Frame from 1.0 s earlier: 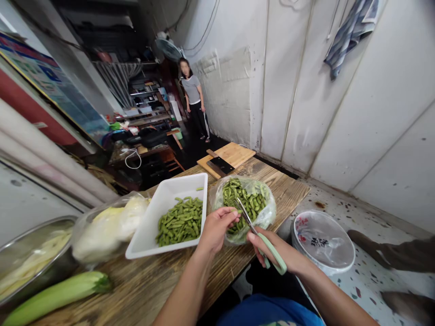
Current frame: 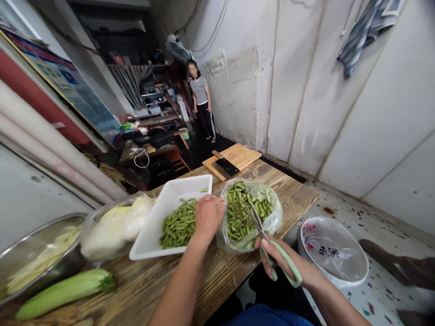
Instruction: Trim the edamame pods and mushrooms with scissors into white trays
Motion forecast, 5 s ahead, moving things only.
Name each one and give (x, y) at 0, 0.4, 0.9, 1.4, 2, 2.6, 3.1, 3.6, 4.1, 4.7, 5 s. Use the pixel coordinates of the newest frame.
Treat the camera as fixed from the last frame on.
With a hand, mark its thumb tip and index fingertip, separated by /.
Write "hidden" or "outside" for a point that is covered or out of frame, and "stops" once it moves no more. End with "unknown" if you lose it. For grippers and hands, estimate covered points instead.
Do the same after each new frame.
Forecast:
green-handled scissors: (266, 241) (269, 239) (262, 237) (261, 237) (262, 241) (258, 243) (266, 236) (269, 237) (260, 239) stops
green edamame pod: hidden hidden (233, 205) (240, 214) (234, 214) (241, 221) hidden hidden hidden hidden hidden
left hand: (224, 202)/(227, 202) (241, 197)/(239, 193) (240, 211)/(235, 202) (243, 217)/(241, 213) (237, 212)/(230, 215) (244, 218)/(239, 223) (216, 206)/(219, 198) (240, 196)/(243, 197) (244, 219)/(245, 223) stops
right hand: (261, 240)/(263, 257) (262, 238)/(262, 252) (251, 242)/(258, 252) (247, 241)/(256, 250) (252, 243)/(259, 253) (243, 244)/(254, 256) (262, 235)/(257, 248) (260, 236)/(263, 250) (245, 242)/(258, 253) (246, 243)/(260, 254) (251, 241)/(260, 254)

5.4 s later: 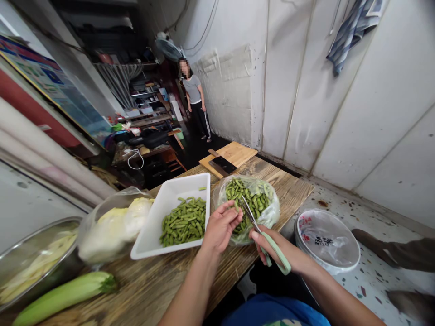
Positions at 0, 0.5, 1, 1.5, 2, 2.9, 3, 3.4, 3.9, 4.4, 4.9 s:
green edamame pod: hidden hidden hidden hidden hidden (237, 204) (237, 205) (238, 210) (237, 209) (240, 212) hidden
left hand: (240, 209)/(235, 203) (243, 210)/(238, 207) (241, 210)/(233, 214) (244, 210)/(236, 215) (205, 210)/(203, 205) (240, 205)/(240, 202) (240, 206)/(240, 204) (243, 210)/(244, 213) (242, 209)/(239, 210) (246, 212)/(241, 211) (202, 205)/(203, 202)
right hand: (251, 233)/(259, 248) (245, 234)/(252, 241) (244, 234)/(253, 244) (247, 233)/(255, 244) (256, 227)/(254, 240) (253, 230)/(263, 241) (251, 229)/(262, 241) (247, 234)/(259, 242) (250, 232)/(261, 243) (249, 230)/(258, 245) (260, 228)/(257, 242)

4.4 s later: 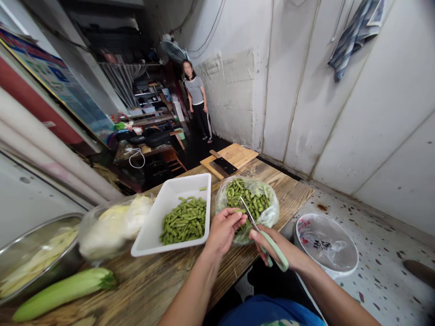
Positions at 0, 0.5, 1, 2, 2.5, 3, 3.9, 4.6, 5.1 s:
green-handled scissors: (259, 231) (264, 230) (266, 226) (261, 223) (271, 217) (278, 218) (257, 222) (259, 225) (257, 228)
left hand: (246, 212)/(241, 211) (202, 205)/(204, 202) (233, 193)/(236, 193) (236, 206)/(238, 208) (237, 200)/(238, 201) (243, 200)/(245, 198) (240, 203)/(240, 210) (238, 202)/(233, 209) (235, 207)/(230, 212)
right hand: (249, 230)/(257, 245) (260, 228)/(257, 242) (260, 226)/(263, 241) (250, 223)/(257, 232) (262, 219)/(265, 229) (272, 218)/(271, 231) (245, 225)/(260, 234) (248, 224)/(253, 235) (247, 227)/(256, 240)

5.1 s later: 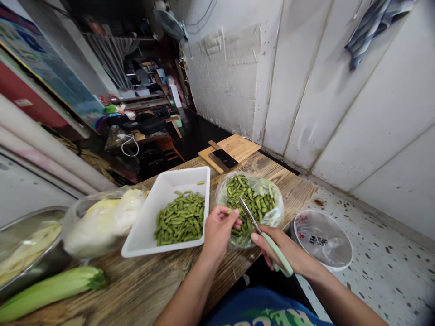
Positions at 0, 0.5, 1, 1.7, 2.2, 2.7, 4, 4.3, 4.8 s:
green-handled scissors: (261, 234) (269, 227) (272, 229) (268, 235) (269, 234) (263, 238) (274, 232) (267, 230) (265, 232)
green edamame pod: hidden hidden (241, 188) (243, 213) (238, 210) (242, 217) hidden hidden hidden
green edamame pod: hidden hidden hidden hidden hidden hidden (242, 185) (245, 207) (244, 213)
left hand: (237, 209)/(231, 214) (238, 186)/(243, 190) (245, 191)/(247, 192) (248, 217)/(246, 217) (246, 209)/(245, 214) (248, 217)/(246, 230) (242, 188)/(243, 192) (252, 209)/(249, 203) (250, 215)/(248, 215)
right hand: (250, 234)/(259, 246) (264, 229)/(265, 245) (262, 228)/(264, 241) (255, 240)/(267, 249) (257, 237)/(262, 243) (250, 241)/(263, 252) (263, 232)/(271, 247) (256, 231)/(266, 245) (251, 237)/(267, 247)

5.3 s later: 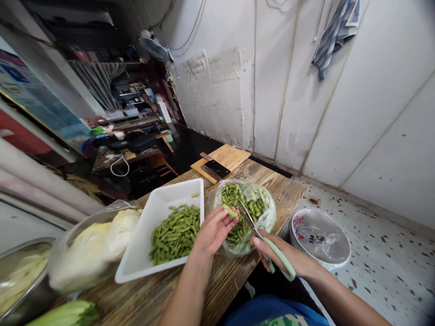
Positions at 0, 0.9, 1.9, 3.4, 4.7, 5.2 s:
green-handled scissors: (261, 238) (260, 239) (263, 236) (258, 237) (255, 239) (266, 231)
green edamame pod: hidden hidden (232, 198) (235, 221) (227, 220) hidden
left hand: (232, 210)/(228, 210) (198, 217)/(196, 213) (230, 199)/(227, 202) (237, 220)/(235, 224) (237, 219)/(230, 208) (229, 207)/(228, 207)
right hand: (251, 238)/(261, 254) (251, 243)/(261, 258) (255, 238)/(262, 251) (247, 242)/(262, 249) (243, 241)/(255, 253) (260, 228)/(257, 242)

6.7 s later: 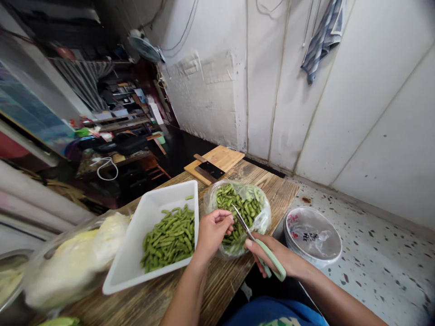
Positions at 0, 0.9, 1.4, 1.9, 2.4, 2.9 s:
green-handled scissors: (254, 240) (259, 241) (260, 235) (261, 230) (251, 230) (254, 233)
green edamame pod: (231, 216) (225, 202) (227, 193) (227, 199) (229, 206) (234, 214)
left hand: (236, 217)/(233, 215) (230, 198)/(225, 200) (229, 191)/(227, 193) (229, 194)/(221, 197) (235, 206)/(230, 206) (240, 212)/(234, 215)
right hand: (243, 241)/(253, 255) (252, 243)/(257, 257) unknown

